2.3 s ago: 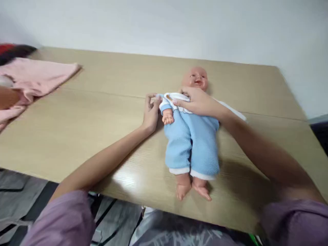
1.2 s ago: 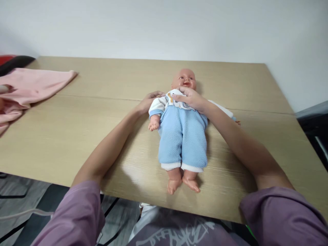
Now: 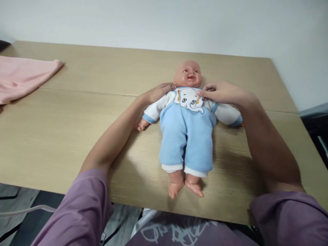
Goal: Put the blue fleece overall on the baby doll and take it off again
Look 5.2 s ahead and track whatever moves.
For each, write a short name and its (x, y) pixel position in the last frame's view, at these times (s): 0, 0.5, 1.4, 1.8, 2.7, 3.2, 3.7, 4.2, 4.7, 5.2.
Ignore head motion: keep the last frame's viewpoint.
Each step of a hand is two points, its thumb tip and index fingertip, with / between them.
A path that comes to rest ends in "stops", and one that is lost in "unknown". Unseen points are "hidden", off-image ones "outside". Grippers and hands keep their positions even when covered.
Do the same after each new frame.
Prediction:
blue fleece overall: (187, 126) (186, 126) (187, 132) (186, 131) (185, 130) (182, 130) (181, 130) (180, 131) (182, 130) (184, 129)
left hand: (176, 87)/(173, 94) (202, 95)/(201, 90) (214, 104)/(217, 98) (211, 100)/(213, 95) (209, 97)/(207, 94) (203, 92)/(204, 86) (200, 92)/(200, 86) (202, 93)/(202, 83) (171, 103)/(168, 97) (165, 110)/(160, 115)
right hand: (194, 93)/(203, 99) (231, 127)/(231, 116) (220, 93)/(206, 94) (216, 106)/(207, 107) unknown

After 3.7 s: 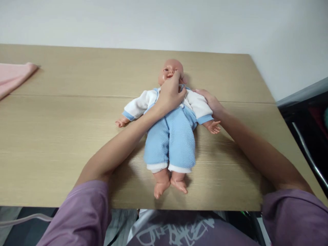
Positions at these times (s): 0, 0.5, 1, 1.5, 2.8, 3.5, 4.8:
baby doll in white top: (172, 116) (171, 117) (172, 118) (172, 118) (172, 118) (174, 124) (179, 124)
blue fleece overall: (171, 128) (170, 129) (170, 128) (171, 127) (174, 122) (174, 130) (180, 135)
left hand: (185, 90)/(184, 84) (187, 90)/(186, 81) (155, 101)/(153, 96) (150, 108)/(147, 115) (152, 106)/(150, 110) (172, 186)/(155, 157) (174, 156)/(164, 130)
right hand: (193, 90)/(192, 95) (214, 112)/(215, 109) (197, 122)/(198, 113) (193, 115)/(197, 119) (196, 107)/(197, 107) (169, 181)/(164, 154) (218, 134)/(220, 119)

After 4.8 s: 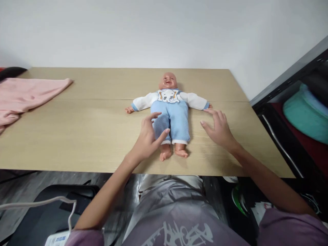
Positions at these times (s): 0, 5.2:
right hand: (202, 122)/(203, 111) (189, 125)/(190, 126)

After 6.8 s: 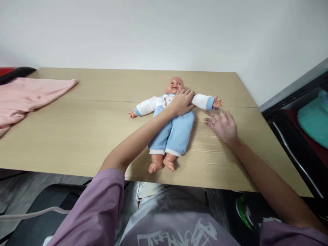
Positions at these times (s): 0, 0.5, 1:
left hand: (193, 105)/(193, 98) (164, 93)/(161, 92) (163, 99)/(163, 106)
right hand: (225, 108)/(211, 108) (211, 115)/(208, 115) (191, 112)/(189, 107)

